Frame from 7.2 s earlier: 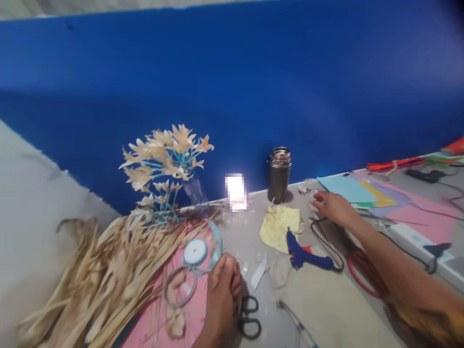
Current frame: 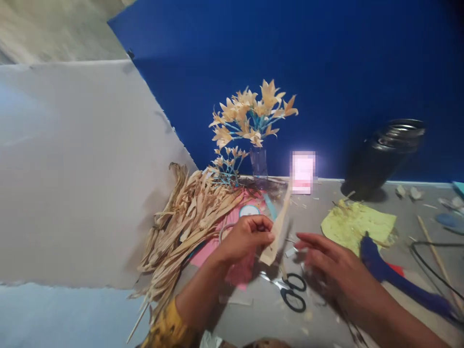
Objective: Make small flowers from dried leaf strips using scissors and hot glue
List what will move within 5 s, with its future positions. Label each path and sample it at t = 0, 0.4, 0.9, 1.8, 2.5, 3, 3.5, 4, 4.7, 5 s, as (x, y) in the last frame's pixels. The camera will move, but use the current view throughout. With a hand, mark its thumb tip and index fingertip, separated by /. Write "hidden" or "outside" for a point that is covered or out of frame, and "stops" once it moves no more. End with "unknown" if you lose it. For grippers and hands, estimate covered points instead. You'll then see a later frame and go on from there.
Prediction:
tapered dried leaf strip: (278, 230) (305, 247) (311, 245) (300, 253) (313, 271) (315, 260) (299, 245) (298, 250) (291, 243) (295, 250)
left hand: (277, 237)/(271, 235) (290, 252)/(292, 269) (309, 246)/(302, 256) (289, 233)/(294, 247) (306, 246)/(304, 265) (304, 231)/(306, 247) (296, 222)/(295, 232) (295, 228)/(290, 232) (295, 240)/(286, 233) (297, 247)/(288, 240)
right hand: (307, 250)/(297, 242) (297, 246)/(310, 263) (299, 246)/(310, 260) (304, 246)/(309, 261) (312, 238)/(309, 250) (311, 241)/(312, 249) (310, 236)/(313, 249) (297, 252)/(300, 268) (295, 261)/(303, 261) (295, 257)/(303, 271)

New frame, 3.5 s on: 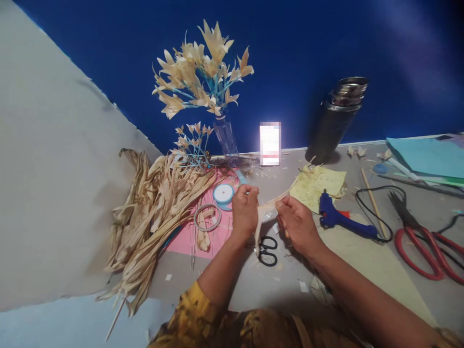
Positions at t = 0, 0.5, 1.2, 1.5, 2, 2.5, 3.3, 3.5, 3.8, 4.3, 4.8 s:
tapered dried leaf strip: (265, 210) (264, 214) (257, 209) (260, 214) (269, 212) (263, 197) (265, 197) (264, 197) (276, 199) (262, 216) (271, 211)
thin wooden stick: (373, 202) (373, 202) (373, 202) (373, 202) (373, 202) (373, 202) (376, 189) (367, 199) (336, 229) (267, 211) (273, 191)
left hand: (262, 190)/(262, 199) (261, 196)/(257, 200) (261, 206)/(253, 202) (263, 212)/(257, 208) (279, 224)/(266, 229) (266, 207)/(257, 210) (269, 204)/(261, 209) (267, 204)/(259, 209) (277, 206)/(270, 211) (268, 215)/(262, 220) (272, 216)/(266, 237)
right hand: (275, 199)/(278, 211) (263, 216)/(268, 229) (264, 225)/(271, 223) (263, 221)/(271, 231) (273, 212)/(281, 222) (374, 196)/(378, 203) (376, 196)/(380, 208) unknown

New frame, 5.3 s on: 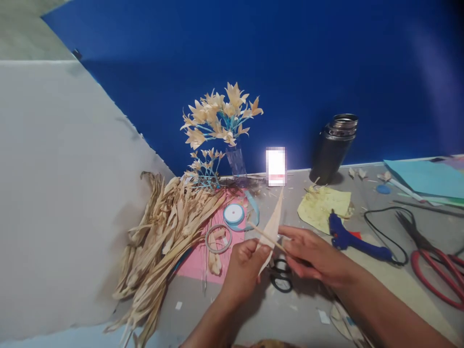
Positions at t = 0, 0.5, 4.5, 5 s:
thin wooden stick: (281, 247) hidden (298, 213) (290, 219)
right hand: (280, 247)/(267, 251) (312, 204)/(303, 203) (283, 229)/(287, 246) (288, 227)/(278, 241)

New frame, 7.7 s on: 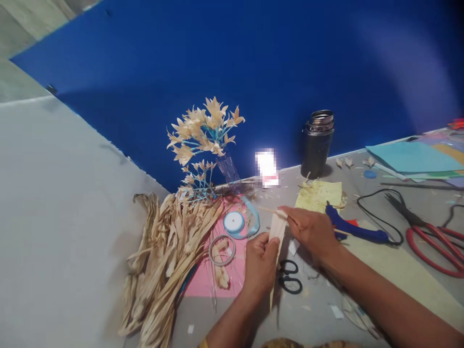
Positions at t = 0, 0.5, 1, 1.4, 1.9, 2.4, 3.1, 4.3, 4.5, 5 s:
tapered dried leaf strip: (276, 237) (274, 232) (285, 239) (278, 233) (274, 238) (273, 229) (268, 234) (256, 226) (257, 232) (250, 218)
thin wooden stick: (289, 217) (277, 240) (299, 204) (273, 240) (286, 227) (277, 206) hidden (289, 224) (285, 223) (274, 226)
left hand: (280, 241)/(274, 256) (279, 239)/(278, 247) (282, 245)/(276, 262) (279, 240)/(281, 250) (279, 235)/(274, 252) (270, 241)/(260, 264) (273, 238)/(274, 243) (234, 228)/(235, 232) (239, 232)/(230, 215) (250, 220)/(249, 227)
right hand: (287, 219)/(277, 212) (276, 235)/(276, 250) (302, 205)/(294, 200) (271, 237)/(266, 240) (278, 224)/(274, 228) (290, 194)/(289, 202) unknown

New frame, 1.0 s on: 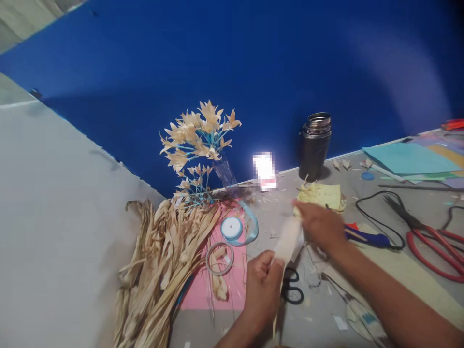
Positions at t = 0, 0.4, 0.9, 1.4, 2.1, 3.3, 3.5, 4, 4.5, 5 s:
tapered dried leaf strip: (285, 246) (277, 241) (274, 246) (272, 237) (267, 242) (255, 234) (256, 241) (248, 225) (277, 233) (275, 248)
thin wooden stick: (299, 209) (273, 249) (286, 234) (276, 212) hidden (289, 231) (284, 230) (274, 235) (263, 247) (287, 207)
left hand: (282, 255)/(276, 272) (279, 249)/(281, 259) (279, 243)/(274, 262) (270, 251)/(260, 276) (273, 247)/(274, 252) (232, 237)/(233, 240) (237, 242)/(227, 223) (249, 228)/(247, 235) (269, 248)/(272, 251) (277, 257)/(266, 269)
right hand: (302, 211)/(293, 205) (271, 245)/(265, 248) (277, 230)/(274, 234) (289, 199)/(288, 208) unknown

